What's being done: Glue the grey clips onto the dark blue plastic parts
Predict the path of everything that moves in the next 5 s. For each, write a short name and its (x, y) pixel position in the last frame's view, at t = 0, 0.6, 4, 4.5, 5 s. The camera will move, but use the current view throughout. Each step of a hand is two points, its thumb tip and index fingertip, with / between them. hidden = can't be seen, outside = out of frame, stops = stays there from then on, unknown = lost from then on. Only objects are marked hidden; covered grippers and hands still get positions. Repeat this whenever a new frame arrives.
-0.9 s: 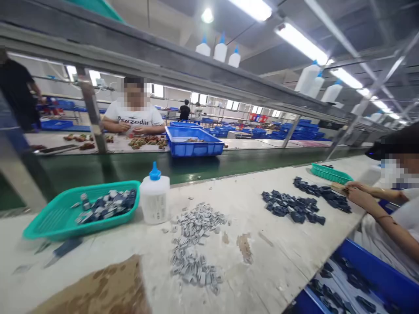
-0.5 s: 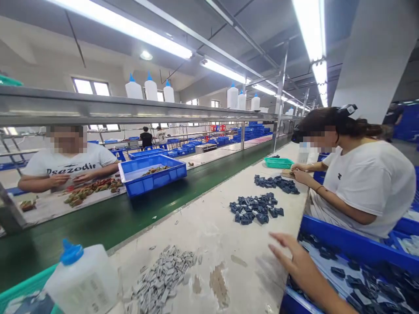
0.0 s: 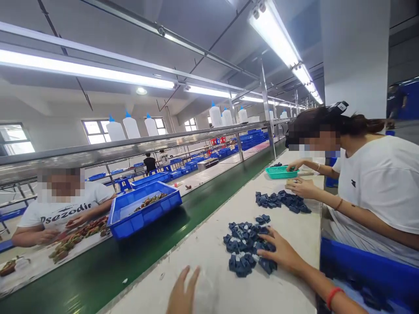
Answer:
right hand: (258, 249)/(259, 233) (246, 265)/(238, 248) unknown

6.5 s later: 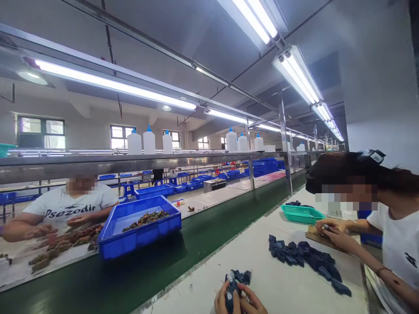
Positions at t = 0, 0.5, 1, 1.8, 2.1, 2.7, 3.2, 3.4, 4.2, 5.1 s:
handful of dark blue plastic parts: (234, 289) (177, 294) (9, 308) hidden hidden hidden hidden hidden hidden hidden
handful of dark blue plastic parts: hidden hidden hidden hidden hidden (238, 291) (238, 291) (238, 297) outside outside

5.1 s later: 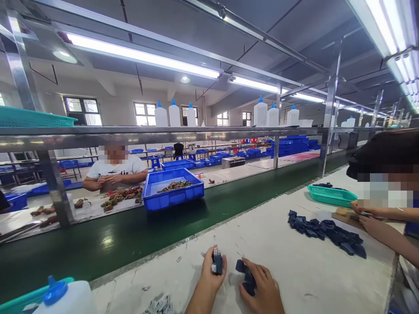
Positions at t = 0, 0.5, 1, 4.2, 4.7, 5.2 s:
handful of dark blue plastic parts: (247, 277) (261, 261) hidden hidden hidden hidden
small handful of dark blue plastic parts: (217, 262) (240, 276) hidden hidden hidden hidden
left hand: (213, 243)/(216, 244) (237, 249)/(242, 252) unknown
right hand: (243, 283)/(241, 260) (245, 250)/(246, 239) unknown

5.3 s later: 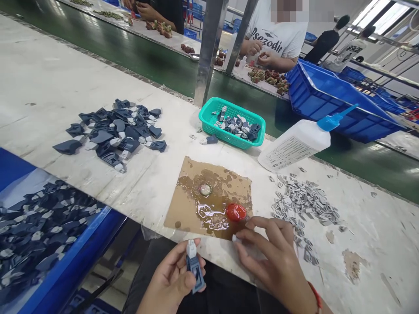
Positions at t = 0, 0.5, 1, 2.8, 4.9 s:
white glue bottle with blue nozzle: (297, 145) (297, 145) (297, 145) (297, 145) (286, 256)
dark blue plastic part with grey tip: (194, 267) (194, 268) (204, 269) hidden hidden
small grey clip: (234, 238) (226, 233) (233, 234) hidden hidden
left hand: (196, 269)/(196, 241) (186, 264)/(193, 244) (203, 269)/(204, 251) unknown
right hand: (244, 238)/(241, 237) (229, 234)/(228, 233) (237, 236)/(235, 233) unknown

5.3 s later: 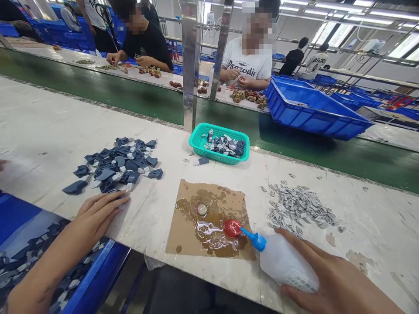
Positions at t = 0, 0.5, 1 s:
left hand: (117, 212)/(128, 200) (117, 214)/(125, 204) (88, 206)/(105, 204)

